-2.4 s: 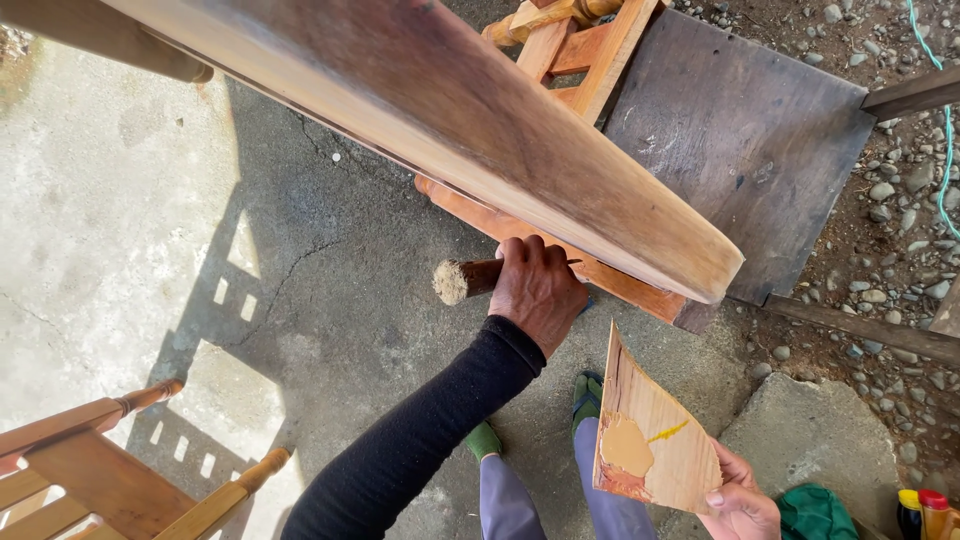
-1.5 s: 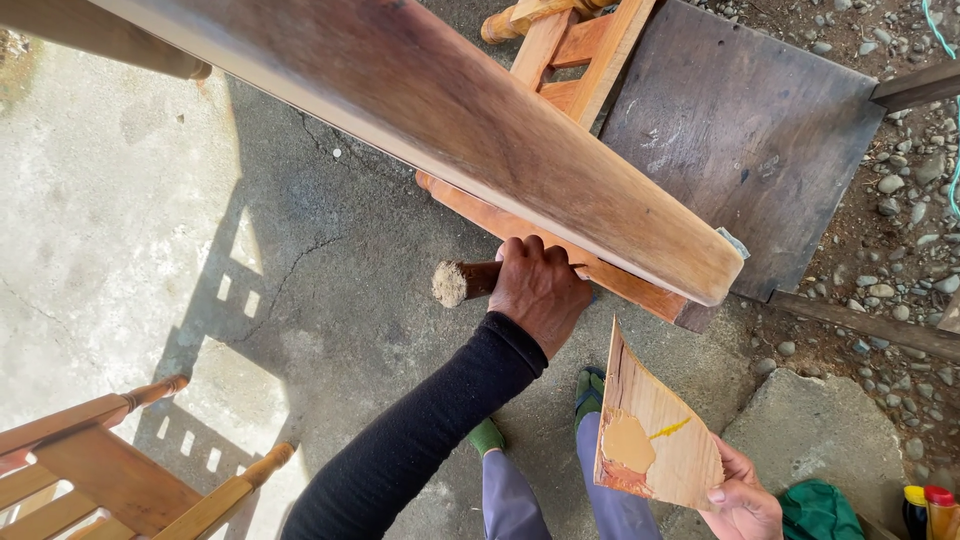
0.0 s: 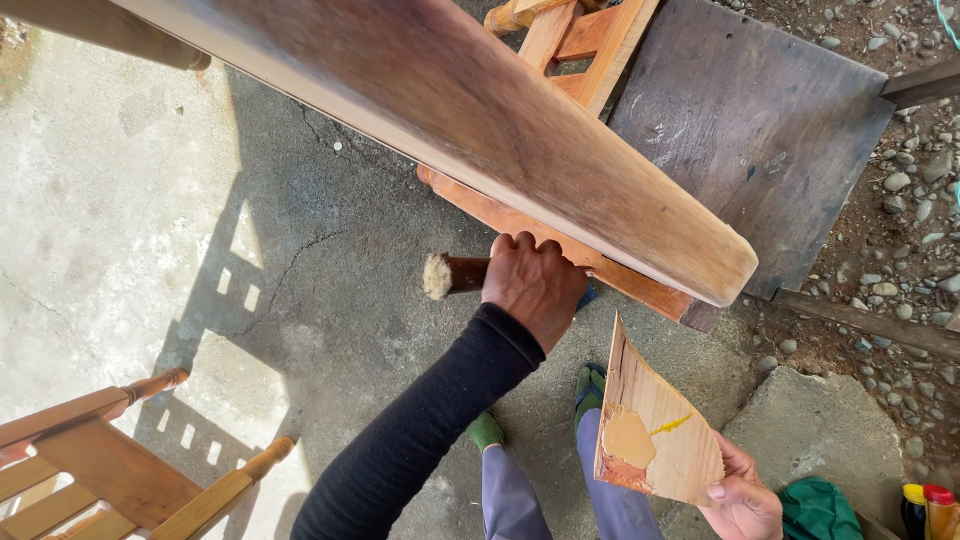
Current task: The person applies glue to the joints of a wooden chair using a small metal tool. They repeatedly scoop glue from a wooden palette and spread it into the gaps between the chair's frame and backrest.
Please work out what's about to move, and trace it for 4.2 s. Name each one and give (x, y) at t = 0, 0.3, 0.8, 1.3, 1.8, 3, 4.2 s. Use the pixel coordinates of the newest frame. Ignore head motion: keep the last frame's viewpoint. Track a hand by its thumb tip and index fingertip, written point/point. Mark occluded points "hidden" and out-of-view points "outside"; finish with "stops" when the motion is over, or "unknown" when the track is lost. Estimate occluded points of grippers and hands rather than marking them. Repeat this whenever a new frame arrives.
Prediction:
chisel with wooden handle: (499, 274) (491, 299) (515, 308) (523, 305) (512, 307) (515, 299) (485, 459)
left hand: (556, 288)/(552, 289) (523, 299)/(543, 276) (534, 308)/(552, 278) (540, 306)/(557, 275) (528, 308)/(549, 277) (539, 306)/(563, 271) (493, 453)/(492, 434)
right hand: (723, 491)/(686, 427) (727, 490)/(690, 427) (717, 484)/(680, 418) (711, 481)/(672, 413) (712, 480)/(673, 413) (717, 485)/(678, 418) (710, 503)/(674, 437)

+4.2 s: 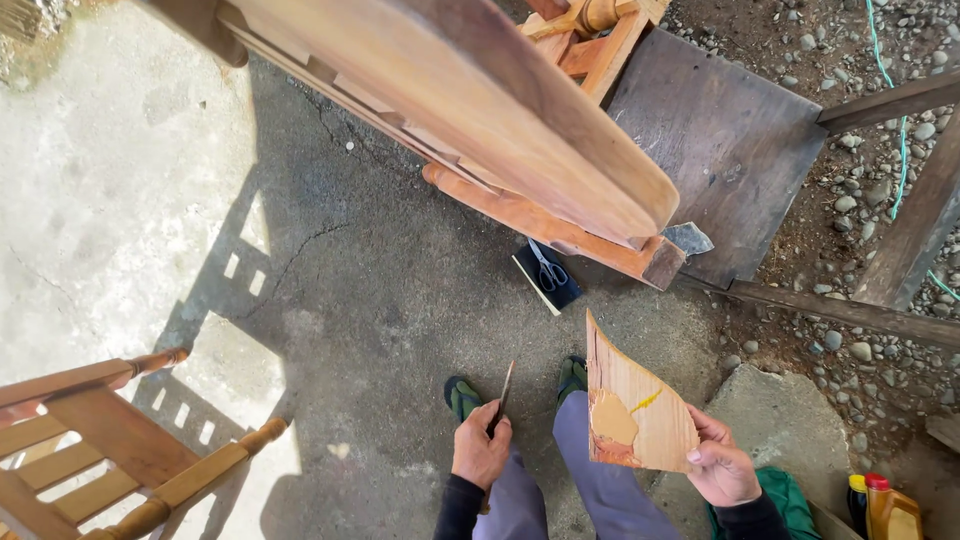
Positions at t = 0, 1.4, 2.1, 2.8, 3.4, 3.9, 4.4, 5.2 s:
chisel with wooden handle: (495, 424) (393, 479) (405, 477) (435, 462) (708, 436) outside outside outside
wooden palette with glue: (633, 408) (509, 415) (517, 423) (631, 482) outside outside outside outside
left hand: (502, 418)/(501, 402) (400, 473)/(400, 451) (413, 474)/(412, 455) (449, 460)/(447, 441) (721, 434)/(713, 402) outside outside outside
right hand: (698, 458)/(665, 405) (563, 455)/(542, 408) (577, 464)/(552, 412) outside/(681, 468) outside outside outside outside

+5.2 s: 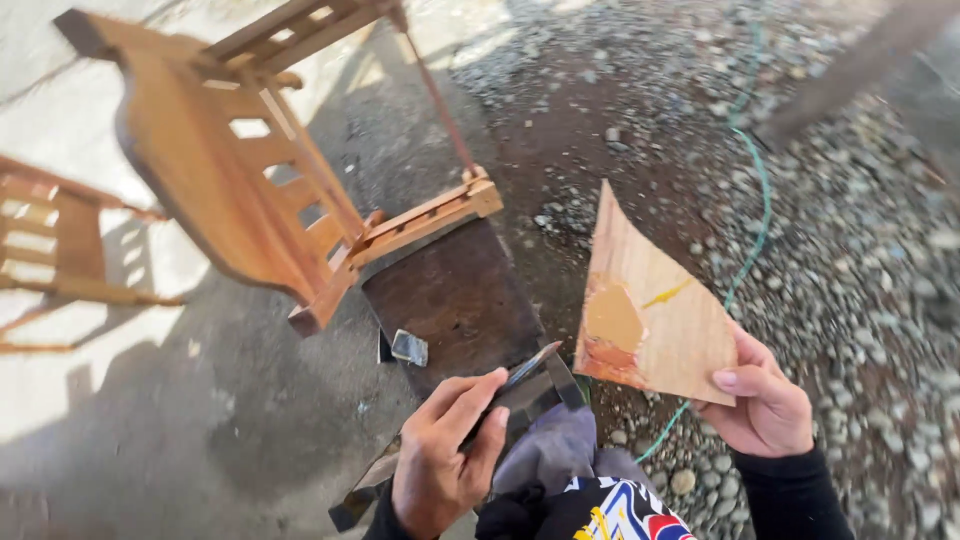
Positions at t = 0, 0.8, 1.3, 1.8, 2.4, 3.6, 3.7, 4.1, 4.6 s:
chisel with wooden handle: (468, 424) (507, 282) (525, 235) (466, 190) (467, 213) (405, 193) (402, 200) (401, 209) (395, 219)
wooden palette with glue: (645, 312) (588, 139) (538, 94) (456, 89) (403, 105) (405, 187) (403, 192) (393, 189) (384, 189)
left hand: (499, 411)/(497, 373) (519, 273)/(495, 253) (529, 218)/(504, 213) (466, 188)/(453, 186) (472, 206)/(463, 216) (402, 188)/(392, 194) (399, 193)/(391, 199) (401, 198)/(384, 192) (406, 192)/(405, 201)
right hand: (725, 377)/(688, 308) (667, 132)/(615, 123) (602, 70)/(555, 76) (500, 58)/(464, 77) (436, 66)/(412, 92) (423, 158)/(404, 176) (421, 163)/(403, 181) (414, 162)/(393, 178) (405, 170)/(389, 181)

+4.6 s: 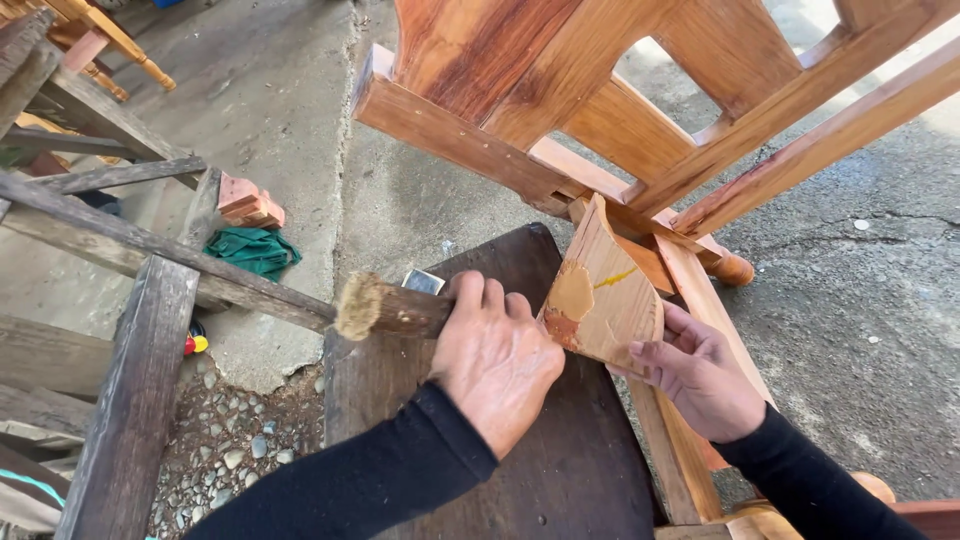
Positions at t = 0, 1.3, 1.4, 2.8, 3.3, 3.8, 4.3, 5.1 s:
chisel with wooden handle: (447, 316) (506, 296) (507, 294) (330, 237) (326, 180) (342, 179) (337, 168) (339, 167)
wooden palette with glue: (603, 294) (613, 298) (614, 297) (601, 286) (595, 276) (561, 268) (565, 263) (569, 267)
left hand: (520, 352)/(504, 346) (560, 336)/(547, 339) (563, 336)/(550, 339) (363, 204)/(356, 170) (346, 159)/(340, 122) (359, 160)/(355, 127) (356, 150)/(347, 116) (359, 146)/(351, 113)
right hand: (641, 347)/(627, 305) (639, 343)/(627, 306) (638, 343)/(628, 305) (657, 328)/(635, 286) (663, 317)/(645, 279) (624, 314)/(597, 274) (628, 311)/(607, 265) (634, 317)/(617, 272)

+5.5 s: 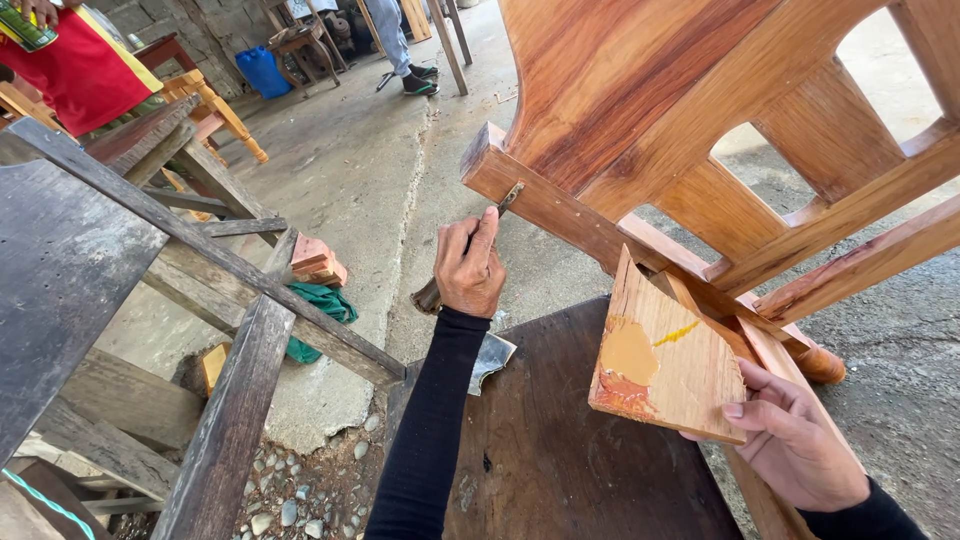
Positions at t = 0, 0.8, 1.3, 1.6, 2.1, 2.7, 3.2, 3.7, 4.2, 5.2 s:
chisel with wooden handle: (470, 246) (468, 269) (500, 275) (498, 279) (523, 297) (502, 340) (521, 360) (552, 420) (510, 398) (560, 404)
wooden palette with glue: (663, 353) (657, 353) (654, 356) (652, 355) (649, 356) (650, 356) (667, 346) (689, 341) (712, 329) (705, 345)
left hand: (484, 233)/(492, 207) (490, 249)/(490, 221) (513, 265)/(525, 236) (512, 273)/(523, 239) (530, 268)/(535, 250) (545, 329)/(559, 307) (553, 360)/(565, 330) (575, 408)/(578, 372) (567, 400)/(577, 349) (589, 383)/(606, 368)
right hand: (732, 407)/(705, 363) (730, 406)/(713, 362) (723, 411)/(708, 364) (723, 410)/(711, 365) (719, 413)/(704, 364) (714, 417)/(693, 364) (728, 412)/(707, 361) (741, 404)/(715, 353) (721, 418)/(749, 349) (734, 411)/(731, 354)

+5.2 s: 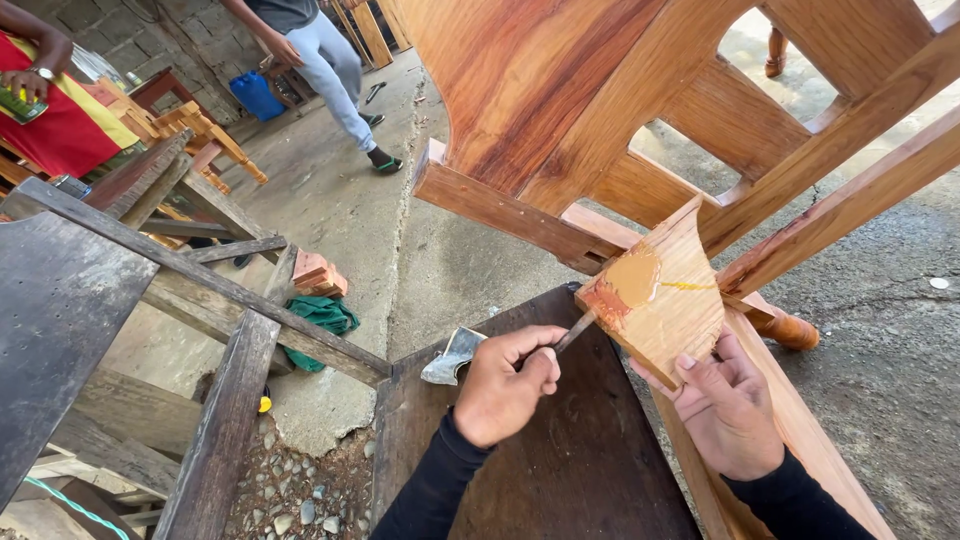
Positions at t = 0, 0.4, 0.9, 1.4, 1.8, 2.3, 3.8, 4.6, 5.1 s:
chisel with wooden handle: (523, 374) (536, 378) (537, 385) (519, 383) (531, 385) (537, 386) (478, 333) (493, 341) (497, 357)
left hand: (548, 350)/(564, 333) (556, 352)/(570, 334) (555, 364)/(569, 346) (545, 364)/(551, 334) (561, 370)/(567, 336) (561, 374)/(567, 340) (547, 323)/(542, 310) (563, 338)/(552, 337) (566, 350)/(556, 351)
right hand: (688, 356)/(686, 303) (688, 358)/(678, 305) (688, 356)/(673, 305) (697, 352)/(680, 299) (693, 352)/(672, 302) (699, 350)/(676, 302) (663, 367)/(695, 298) stops

